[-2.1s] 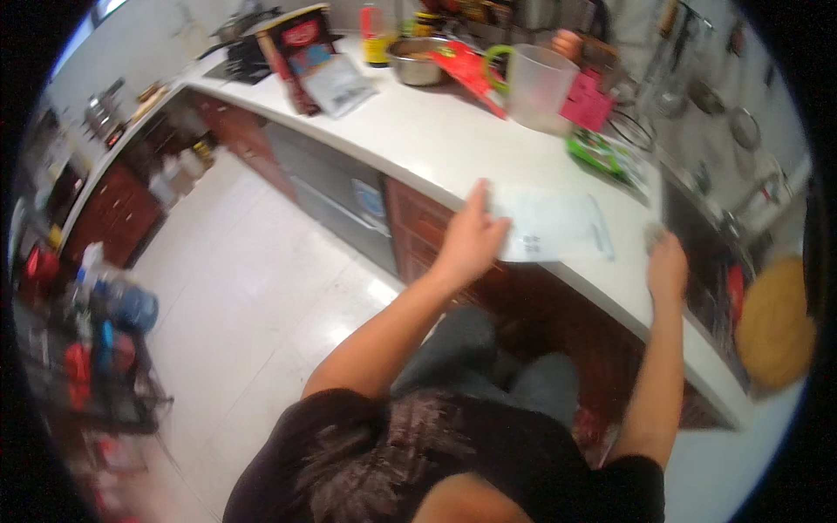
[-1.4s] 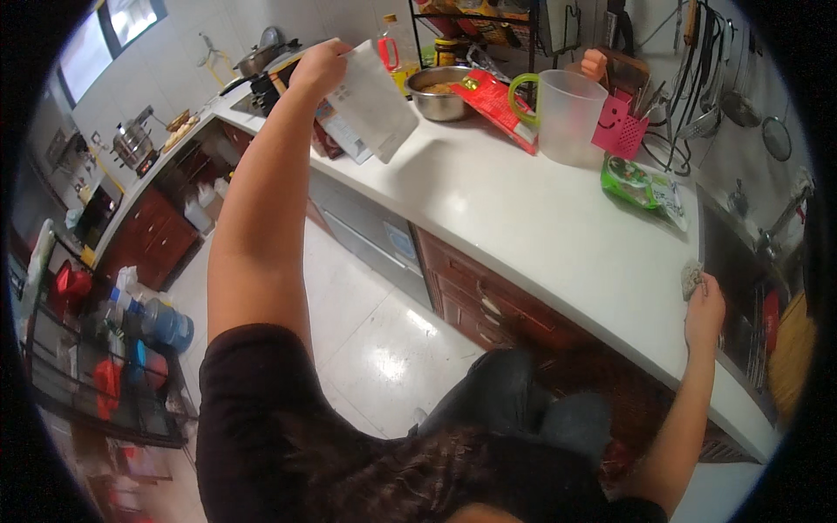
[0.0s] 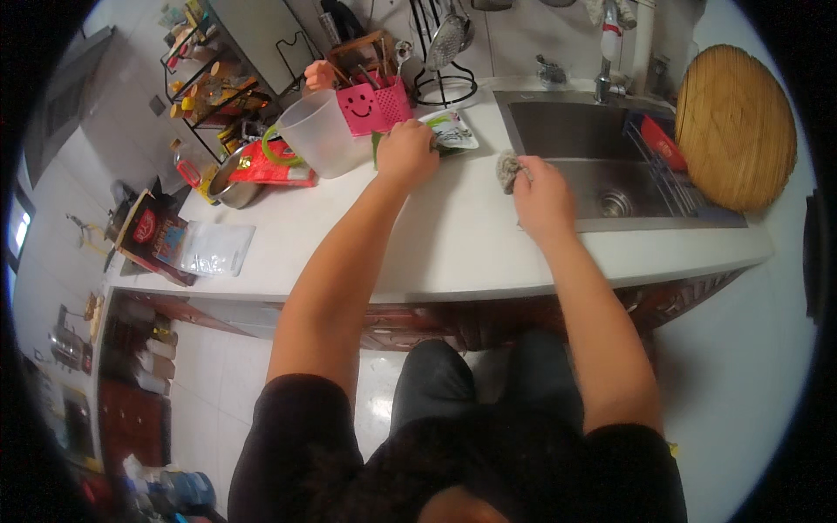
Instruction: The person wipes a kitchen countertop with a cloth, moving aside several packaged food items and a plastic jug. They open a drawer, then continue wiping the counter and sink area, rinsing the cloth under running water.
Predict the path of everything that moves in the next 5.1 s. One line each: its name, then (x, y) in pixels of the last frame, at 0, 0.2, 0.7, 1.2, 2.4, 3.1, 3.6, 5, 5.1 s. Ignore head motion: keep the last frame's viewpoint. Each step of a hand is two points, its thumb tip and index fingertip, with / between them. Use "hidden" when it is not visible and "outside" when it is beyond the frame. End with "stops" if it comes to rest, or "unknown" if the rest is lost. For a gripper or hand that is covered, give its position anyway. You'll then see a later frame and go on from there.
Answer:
grey cleaning cloth: (507, 171) (511, 163) (547, 147) (473, 242) (497, 193) (497, 211) (498, 198) (491, 215) (494, 216)
green and white food packet: (434, 135) (423, 114) (439, 214) (422, 237) (439, 237) stops
left hand: (435, 148)/(426, 137) (406, 117)/(398, 114) (436, 219)/(428, 220) (451, 280)/(451, 274) (511, 293)/(515, 268) (511, 296)/(518, 271) (507, 291)/(514, 270) (510, 292)/(521, 276) (509, 292)/(520, 276)
right hand: (521, 174)/(523, 161) (520, 170)/(523, 156) (556, 151)/(559, 140) (499, 240)/(487, 230) (499, 195)/(493, 184) (505, 220)/(500, 204) (504, 206)/(501, 186) (503, 212)/(493, 196) (507, 216)/(496, 201)

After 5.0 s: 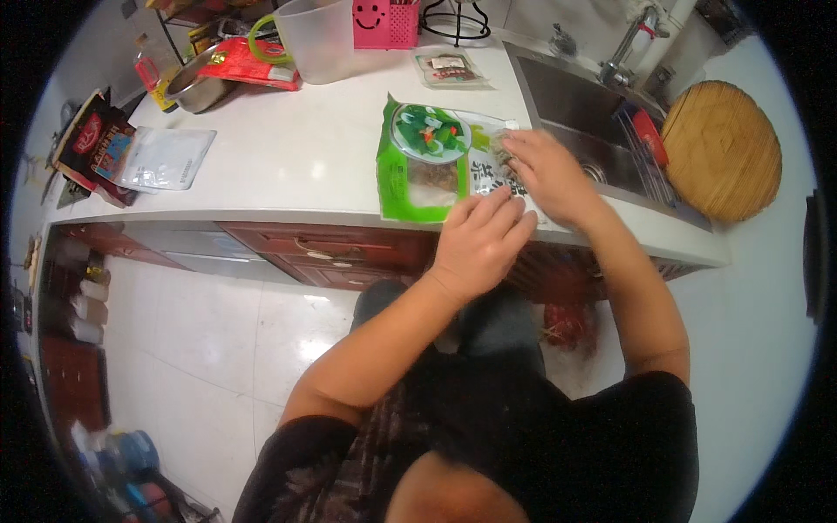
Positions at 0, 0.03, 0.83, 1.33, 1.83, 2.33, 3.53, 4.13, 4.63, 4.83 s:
grey cleaning cloth: (505, 152) (506, 153) (553, 234) (518, 206) (601, 167) (513, 220) (449, 186) (505, 121) (450, 208) (498, 201)
green and white food packet: (454, 162) (454, 161) (458, 163) (454, 163) (456, 163) (450, 161) (463, 145) (452, 155) (466, 149) (465, 155)
left hand: (517, 233)/(533, 217) (516, 232)/(532, 217) (487, 221)/(496, 207) (484, 224)/(494, 207) (491, 222)/(499, 205) (480, 224)/(486, 210) (447, 227)/(455, 222) (436, 229)/(450, 217) (427, 223)/(430, 223) (424, 225)/(436, 221)
right hand: (519, 151)/(510, 134) (521, 157)/(511, 140) (578, 247)/(561, 235) (539, 224)/(526, 212) (620, 195)/(608, 168) (529, 231)/(523, 215) (489, 197)/(464, 185) (542, 137)/(522, 116) (476, 215)/(460, 207) (524, 211)/(510, 203)

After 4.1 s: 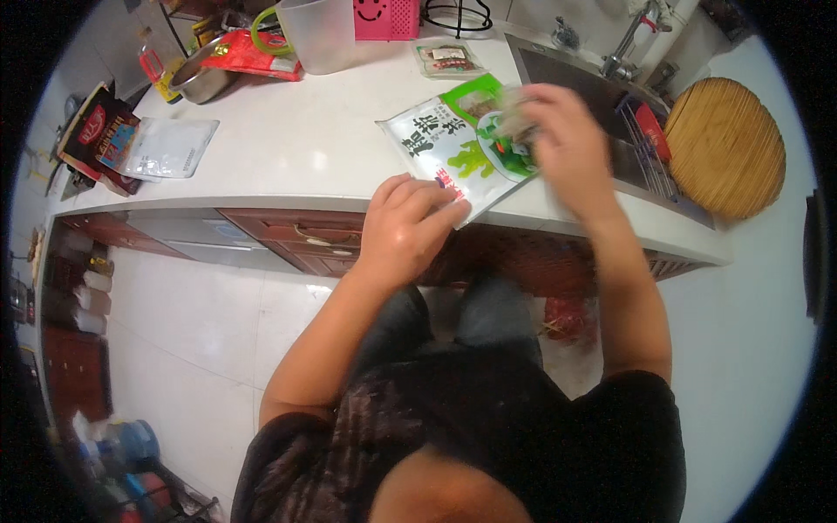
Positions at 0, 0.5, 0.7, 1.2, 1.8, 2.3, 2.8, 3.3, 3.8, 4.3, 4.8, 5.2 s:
grey cleaning cloth: (515, 115) (458, 199) (506, 194) (436, 151) (512, 73) (502, 94) (413, 136) (494, 121) (601, 152) (600, 156) (337, 169) (552, 149)
green and white food packet: (462, 146) (476, 141) (475, 147) (480, 138) (472, 144) (478, 153) (499, 144) (481, 148) (498, 148) (554, 44) (206, 37) (148, 184)
left hand: (444, 219)/(458, 207) (435, 212)/(438, 213) (431, 215)/(444, 211) (442, 219)/(465, 206) (450, 221)/(468, 204) (453, 220)/(466, 203) (455, 222)/(468, 206) (441, 219)/(460, 202) (442, 200)/(466, 192) outside (95, 65)/(106, 61) (68, 245)/(70, 229)
right hand: (552, 132)/(532, 110) (484, 207)/(468, 198) (532, 204)/(518, 196) (462, 169)/(448, 150) (513, 85)/(507, 76) (508, 99)/(506, 93) (430, 145)/(413, 130) (504, 137)/(494, 120) (619, 145)/(612, 143) (626, 144)/(615, 146) (344, 197)/(343, 172) (558, 164)/(556, 146)

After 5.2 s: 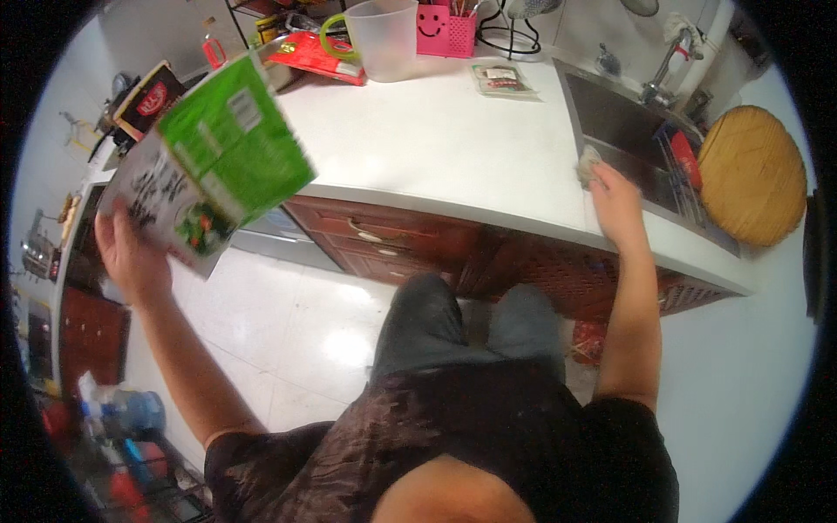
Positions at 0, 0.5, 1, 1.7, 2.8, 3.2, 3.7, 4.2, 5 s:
grey cleaning cloth: (587, 166) (382, 113) (591, 132) (623, 191) (552, 158) (544, 133) (593, 128) (472, 158) (463, 146)
green and white food packet: (209, 163) (226, 278) (195, 318) (532, 118) (518, 168) (515, 170) (532, 170) (527, 171) (537, 173)
left hand: (120, 206)/(124, 192) (156, 317)/(160, 306) (146, 332)/(152, 314) (467, 48)/(491, 49) (485, 217)/(501, 208) (490, 218)/(505, 209) (493, 219)/(506, 209) (498, 224)/(510, 211) (425, 132)/(430, 105)
right hand: (592, 180)/(592, 163) (392, 130)/(389, 119) (580, 140)/(585, 130) (624, 211)/(623, 199) (568, 186)/(561, 174) (560, 163)/(551, 146) (592, 138)/(588, 137) (490, 167)/(478, 160) (472, 154)/(470, 149)

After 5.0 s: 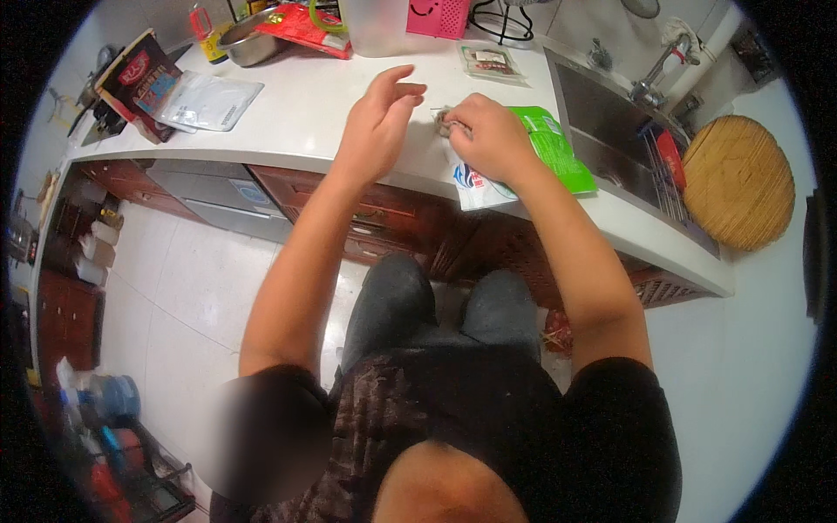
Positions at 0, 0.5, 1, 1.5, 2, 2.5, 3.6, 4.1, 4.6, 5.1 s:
grey cleaning cloth: (446, 123) (448, 153) (539, 187) (566, 209) (579, 202) (497, 106) (552, 138) (525, 102) (558, 145) (563, 118)
green and white food packet: (521, 154) (518, 153) (507, 150) (513, 154) (507, 153) (502, 159) (507, 155) (493, 147) (495, 155) (503, 155)
left hand: (408, 105)/(415, 78) (444, 130)/(447, 122) (464, 162)/(451, 117) (465, 169)/(449, 120) (461, 170)/(451, 122) (461, 174)/(458, 138) (472, 176)/(468, 138) (441, 171)/(439, 130) stops
right hand: (454, 132)/(453, 127) (465, 172)/(464, 164) (545, 214)/(542, 193) (563, 231)/(557, 214) (582, 199)/(580, 185) (514, 121)/(502, 106) (571, 157)/(564, 144) (540, 117)/(532, 101) (572, 162)/(565, 153) (571, 130)/(561, 119)

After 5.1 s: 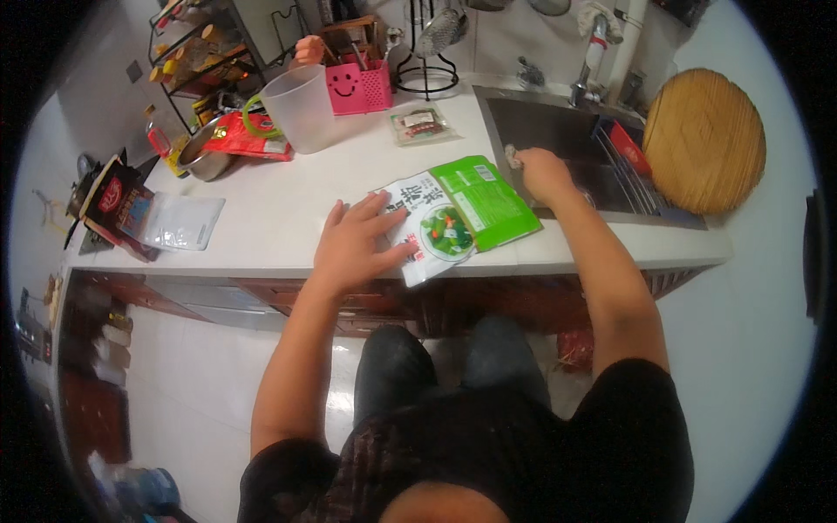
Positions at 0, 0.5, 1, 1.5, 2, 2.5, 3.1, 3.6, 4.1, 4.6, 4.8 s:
grey cleaning cloth: (513, 157) (543, 151) (545, 155) (556, 155) (527, 158) (556, 138) (560, 147) (566, 152) (538, 151) hidden hidden
green and white food packet: (458, 216) (451, 213) (452, 212) (413, 225) (353, 217) stops
left hand: (406, 250)/(398, 213) (411, 257)/(403, 221) (418, 272)/(434, 233) (357, 257)/(369, 242) (372, 228)/(377, 179) (535, 108)/(556, 120) (527, 112)/(559, 130) (558, 136)/(563, 148) (525, 127)/(545, 139) (570, 124)/(575, 140) (537, 116)/(541, 130)
right hand: (523, 166)/(512, 158) (550, 148)/(545, 138) (566, 123)/(536, 134) (568, 121)/(549, 129) (533, 129)/(526, 141) (568, 113)/(564, 118) (602, 108)/(603, 97) (568, 141)/(566, 136) (541, 135)/(531, 140) (572, 122)/(559, 135) (559, 125)/(543, 132)

